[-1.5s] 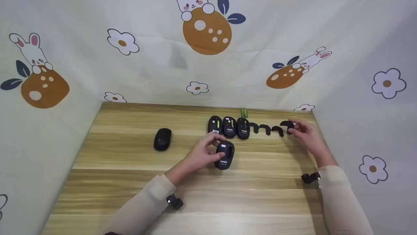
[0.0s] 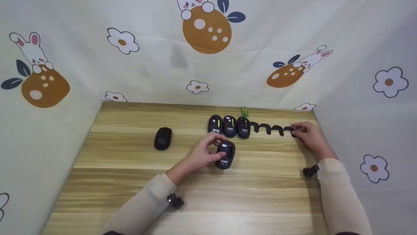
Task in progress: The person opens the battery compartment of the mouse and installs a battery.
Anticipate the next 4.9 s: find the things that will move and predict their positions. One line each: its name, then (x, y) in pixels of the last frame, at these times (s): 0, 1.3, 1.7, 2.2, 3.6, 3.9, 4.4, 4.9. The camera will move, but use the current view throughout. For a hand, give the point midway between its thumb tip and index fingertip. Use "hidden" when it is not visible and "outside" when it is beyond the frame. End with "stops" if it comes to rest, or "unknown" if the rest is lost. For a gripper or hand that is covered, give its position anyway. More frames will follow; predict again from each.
right hand: (290, 130) (254, 113) (248, 112) (245, 112) (246, 115) stops

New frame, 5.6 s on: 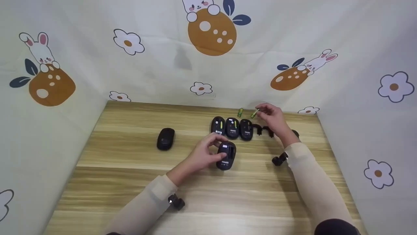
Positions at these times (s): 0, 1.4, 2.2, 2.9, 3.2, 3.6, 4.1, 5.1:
black wireless mouse: (226, 156) (227, 156) (227, 155) (226, 154) (226, 153) (226, 153) (226, 153) (222, 147)
green battery: (255, 113) (236, 143) (232, 149) (231, 150) (231, 150) (230, 150) (230, 150) (226, 141)
left hand: (224, 150) (225, 150) (224, 150) (224, 148) (224, 147) (224, 148) (224, 147) (220, 143)
right hand: (254, 113) (235, 139) (229, 148) (229, 147) (228, 145) (228, 145) (227, 145) (223, 149)

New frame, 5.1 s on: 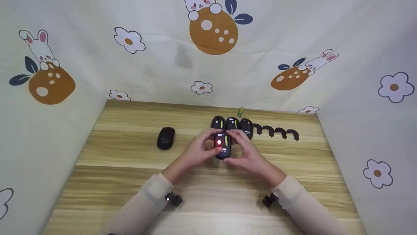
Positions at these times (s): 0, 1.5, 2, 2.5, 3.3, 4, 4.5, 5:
black wireless mouse: (223, 146) (207, 131) (204, 127) stops
green battery: (227, 140) (210, 126) (207, 123) stops
left hand: (220, 142) (203, 133) (199, 129) (199, 129) (201, 132) (200, 132) (198, 130) (188, 128)
right hand: (223, 148) (207, 133) (203, 129) (202, 128) (201, 131) (201, 132) (201, 131) (194, 131)

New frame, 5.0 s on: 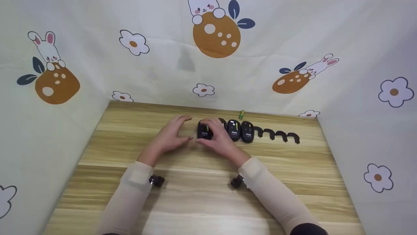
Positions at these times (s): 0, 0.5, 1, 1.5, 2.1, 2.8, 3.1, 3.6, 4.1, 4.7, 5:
black wireless mouse: (167, 138) (167, 138) (167, 139) (168, 139) (168, 140) (170, 139) (175, 140) (186, 141) (198, 144) (208, 146) (213, 146)
left hand: (189, 129) (173, 132) (164, 137) (163, 140) (164, 142) (168, 142) (173, 142) (183, 143) (195, 146) (204, 148) (210, 147)
right hand: (196, 133) (181, 137) (172, 140) (166, 141) (167, 142) (170, 142) (175, 142) (185, 143) (198, 146) (207, 149) (212, 148)

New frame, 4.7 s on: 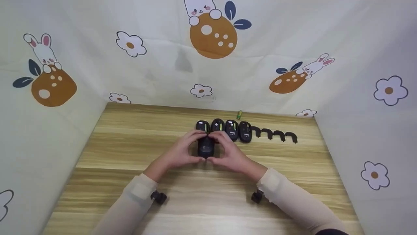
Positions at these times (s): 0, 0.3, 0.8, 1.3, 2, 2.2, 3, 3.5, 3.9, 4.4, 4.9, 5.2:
black wireless mouse: (206, 147) (211, 147) (219, 147) (221, 146) (225, 146) (226, 146) (226, 145) (225, 145) (224, 148) (224, 151) (225, 153) (224, 154)
left hand: (202, 149) (208, 148) (216, 150) (219, 149) (222, 149) (222, 149) (221, 148) (222, 146) (222, 144) (221, 145) stops
right hand: (205, 149) (211, 149) (219, 149) (223, 150) (225, 149) (226, 148) (226, 147) (225, 147) (225, 146) (224, 145) (223, 147) (224, 149)

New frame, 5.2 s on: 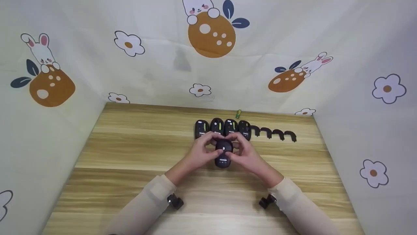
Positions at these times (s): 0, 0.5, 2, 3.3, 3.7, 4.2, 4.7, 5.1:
black battery cover: (224, 144) (225, 145) (227, 140) (250, 133) (262, 132) (277, 130) (293, 129) (301, 129)
right hand: (223, 148) (224, 150) (227, 142) (249, 136) (261, 135) (277, 132) (292, 131) (300, 131)

